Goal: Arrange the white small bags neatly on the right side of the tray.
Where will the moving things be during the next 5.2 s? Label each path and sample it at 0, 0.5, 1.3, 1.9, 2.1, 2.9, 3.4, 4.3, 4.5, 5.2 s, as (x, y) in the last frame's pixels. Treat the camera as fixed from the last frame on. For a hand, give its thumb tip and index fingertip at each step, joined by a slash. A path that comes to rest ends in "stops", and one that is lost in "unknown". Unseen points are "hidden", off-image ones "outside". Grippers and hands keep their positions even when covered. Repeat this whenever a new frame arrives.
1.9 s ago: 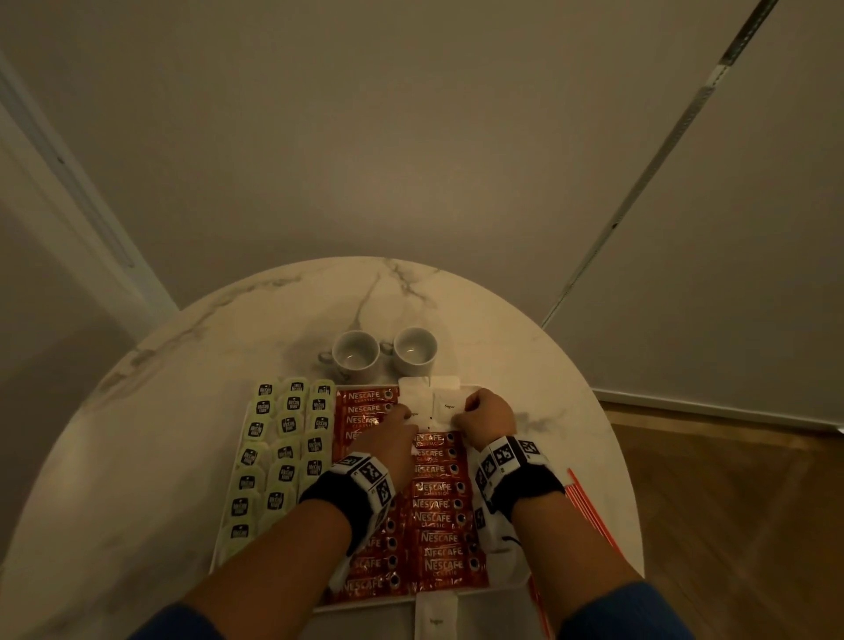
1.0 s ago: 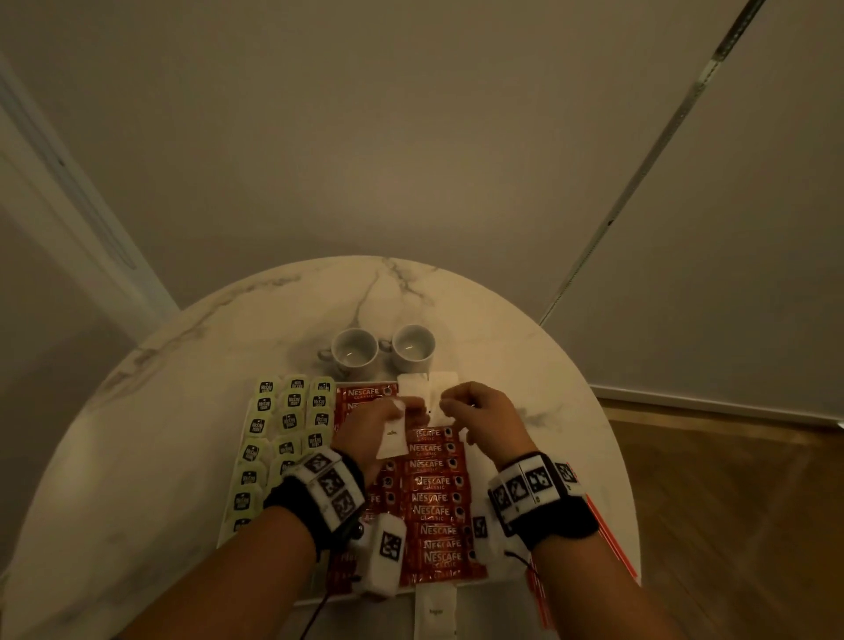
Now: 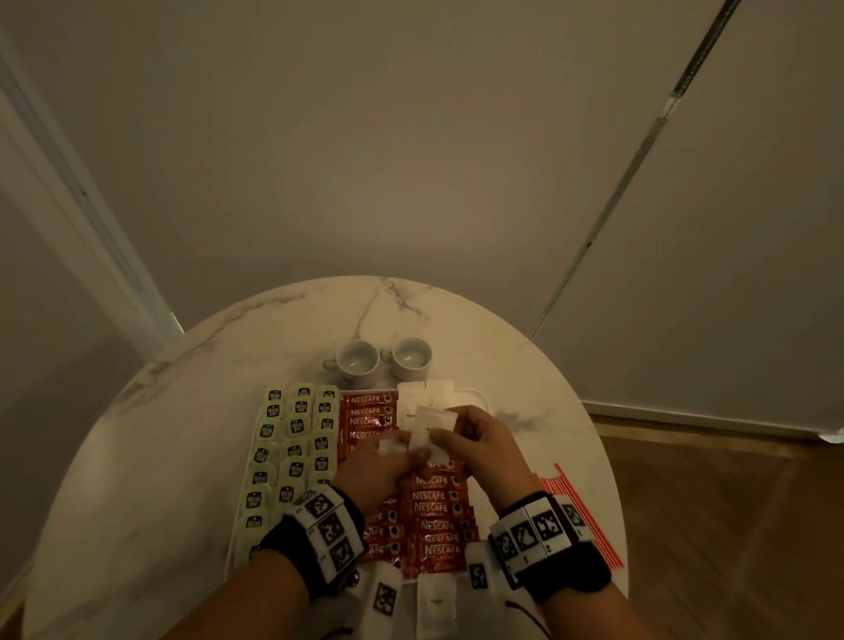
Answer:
white sugar packet: (431, 434) (474, 413) (458, 410) (449, 410) (449, 413) (443, 419) (441, 426) stops
red Nescafe sachet: (442, 423) (442, 423) (442, 423) (442, 423) (442, 423) (442, 423) (442, 423) (442, 423) (442, 423) (445, 448)
left hand: (427, 453)/(428, 449) (420, 440)/(430, 433) (424, 455)/(428, 422) (423, 451)/(428, 427) (416, 444)/(421, 435) (421, 456)/(430, 442) (419, 449)/(423, 435) (418, 462)/(427, 450) (416, 463)/(428, 450) (430, 474)/(429, 460)
right hand: (434, 434)/(437, 425) (478, 422)/(486, 435) (466, 427)/(464, 427) (462, 420)/(462, 421) (462, 423)/(460, 418) (458, 424)/(448, 402) (458, 425)/(447, 407) (459, 418)/(450, 407) (460, 420)/(450, 408) (457, 447)/(475, 452)

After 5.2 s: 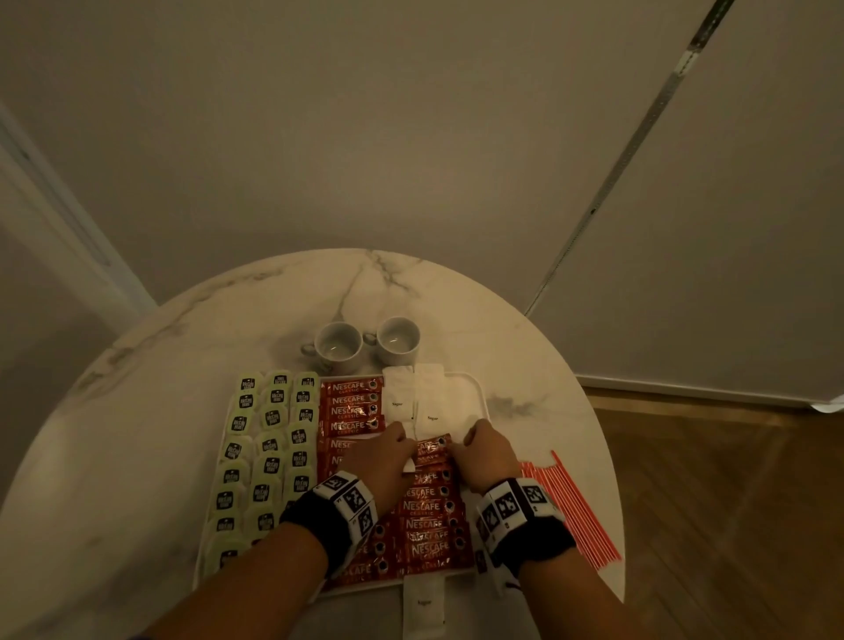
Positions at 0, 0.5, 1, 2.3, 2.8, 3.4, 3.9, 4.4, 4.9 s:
red Nescafe sachet: (433, 446) (439, 448) (419, 454) (419, 454) (410, 453) (413, 461) stops
left hand: (418, 467)/(417, 451) (427, 465)/(424, 443) (403, 547)/(410, 518) (330, 529)/(338, 507) (342, 518)/(345, 495) (367, 498)/(373, 471) (411, 638)/(435, 598) (456, 600)/(414, 573) (439, 627)/(421, 552)
right hand: (447, 437)/(467, 442) (456, 438)/(470, 439) (441, 533)/(440, 527) (402, 542)/(393, 542) (433, 440)/(422, 426) (431, 449)/(425, 450) (453, 435)/(455, 432) (429, 430)/(448, 416) (432, 412)/(459, 400)

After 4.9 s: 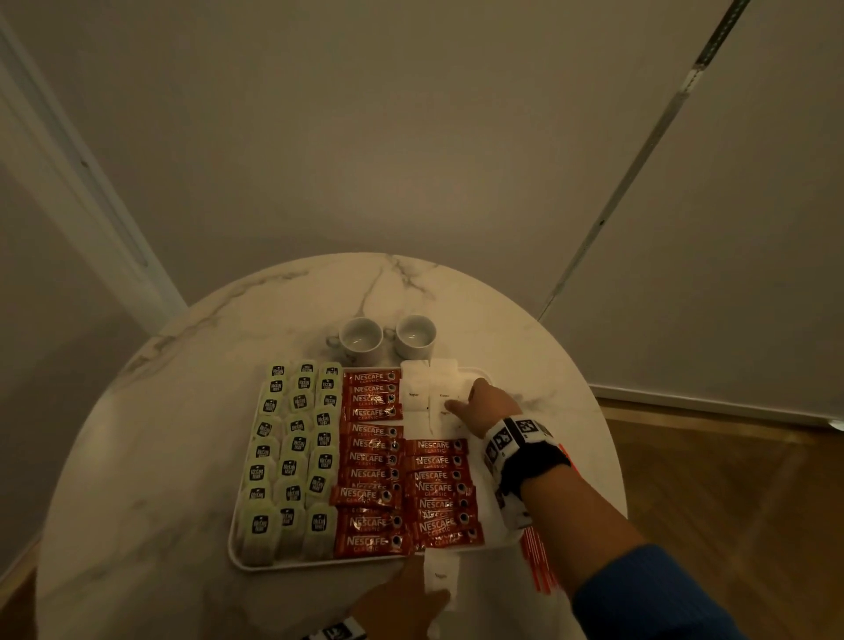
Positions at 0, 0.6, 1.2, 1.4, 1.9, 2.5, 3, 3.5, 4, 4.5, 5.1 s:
white sugar packet: (442, 575) (458, 584) (454, 603) (457, 569) (414, 392) (412, 389) (415, 389) (416, 391) hidden hidden hidden
white sugar packet: hidden hidden hidden hidden hidden hidden hidden (384, 409) (410, 391) (429, 401) (417, 417)
left hand: (450, 596)/(434, 530) (437, 603)/(458, 579) (438, 611)/(455, 592) (445, 578)/(465, 561) (375, 423)/(384, 409) (386, 413)/(388, 412) (386, 410)/(389, 405) (384, 408)/(381, 397) (409, 389)/(410, 385) (418, 390)/(420, 396) (371, 417)/(378, 410)
right hand: (446, 402)/(471, 393) (461, 560)/(473, 575) (462, 599)/(469, 575) (464, 566)/(462, 558) (436, 396)/(428, 392) (424, 382)/(422, 386) (434, 375)/(429, 378) (442, 372)/(431, 371) (426, 399)/(429, 397) (440, 386)/(442, 402) (428, 414)/(435, 414)

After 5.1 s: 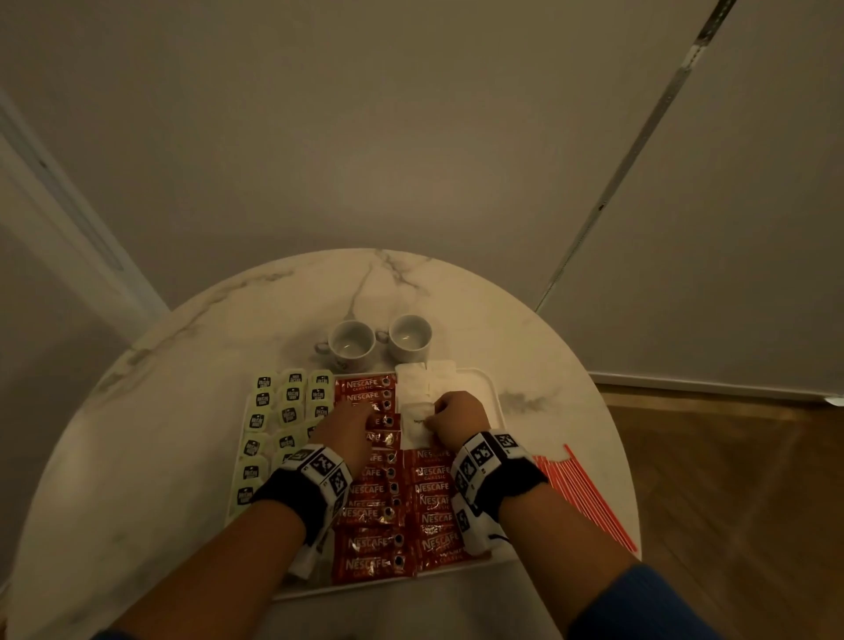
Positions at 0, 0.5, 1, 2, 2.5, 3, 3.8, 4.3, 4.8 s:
white sugar packet: hidden hidden hidden hidden hidden hidden (415, 493) (425, 480) (465, 419)
left hand: (366, 428)/(374, 420) (374, 427)/(380, 418) (371, 447)/(382, 451) (428, 459)/(433, 447) unknown
right hand: (427, 421)/(435, 422) (420, 416)/(435, 401) (451, 429)/(464, 420) (469, 432)/(485, 434) unknown

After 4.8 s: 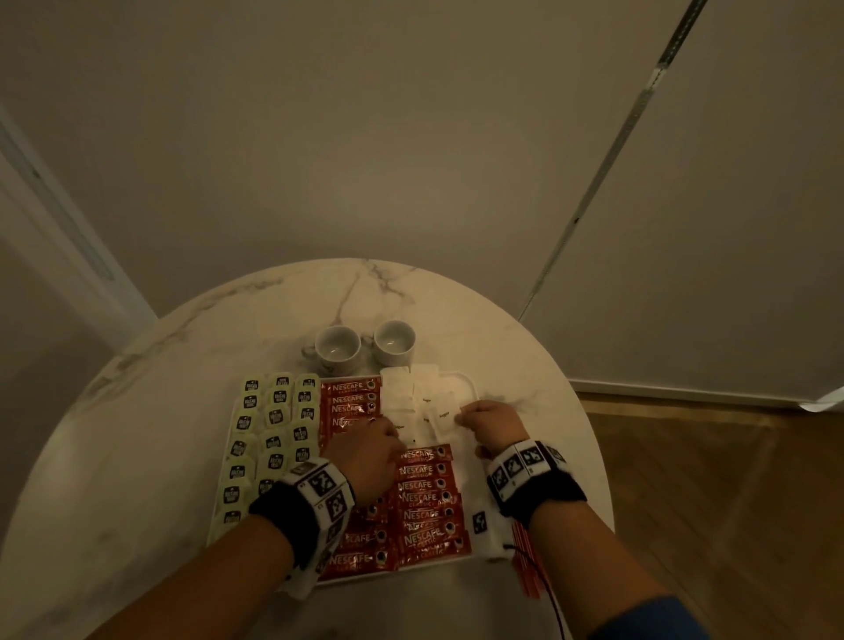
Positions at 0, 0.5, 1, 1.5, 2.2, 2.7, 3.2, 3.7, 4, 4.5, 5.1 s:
white sugar packet: (446, 418) (431, 424) (429, 427) (427, 429) (427, 430) (425, 429) (423, 431) (425, 427) stops
right hand: (456, 420)/(457, 420) (441, 429)/(446, 433) (426, 422)/(446, 430) (426, 421)/(442, 422) (438, 406)/(446, 407) (429, 416)/(442, 422) (425, 424)/(435, 427) (427, 414)/(445, 416) (433, 417)/(447, 418) (434, 421)/(448, 419) (445, 432)/(449, 438)

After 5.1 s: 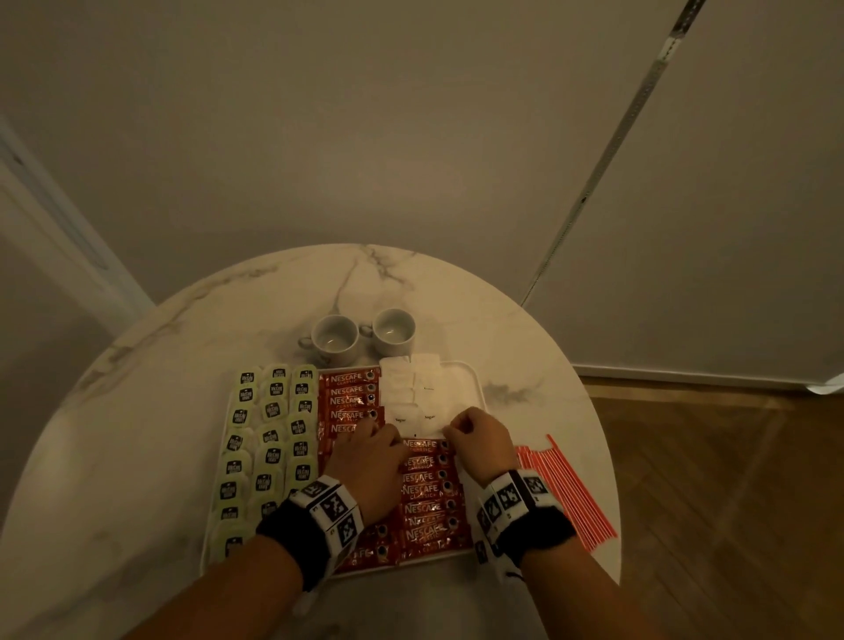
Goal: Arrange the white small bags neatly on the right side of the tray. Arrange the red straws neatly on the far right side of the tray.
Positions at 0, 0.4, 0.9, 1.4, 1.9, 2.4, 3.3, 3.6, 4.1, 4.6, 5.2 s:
bunch of red straws: (567, 492) (567, 492) (567, 492) (554, 496) (534, 487) (569, 470) outside (372, 617) (488, 420) (462, 386) (465, 389)
left hand: (405, 463)/(417, 441) (360, 554)/(364, 554) (334, 608)/(342, 593) outside outside outside/(332, 627) outside/(396, 584) (397, 572)/(377, 518) (387, 536)/(358, 476) (352, 524)/(346, 476) (357, 525)/(361, 486)
right hand: (447, 425)/(451, 430) (405, 530)/(419, 469) (465, 522)/(493, 476) (506, 531)/(575, 465) (519, 500)/(546, 484) (542, 471)/(556, 478) (373, 636)/(375, 588) (358, 630)/(357, 574) (477, 438)/(490, 424) (461, 394)/(470, 388) (470, 417)/(472, 423)

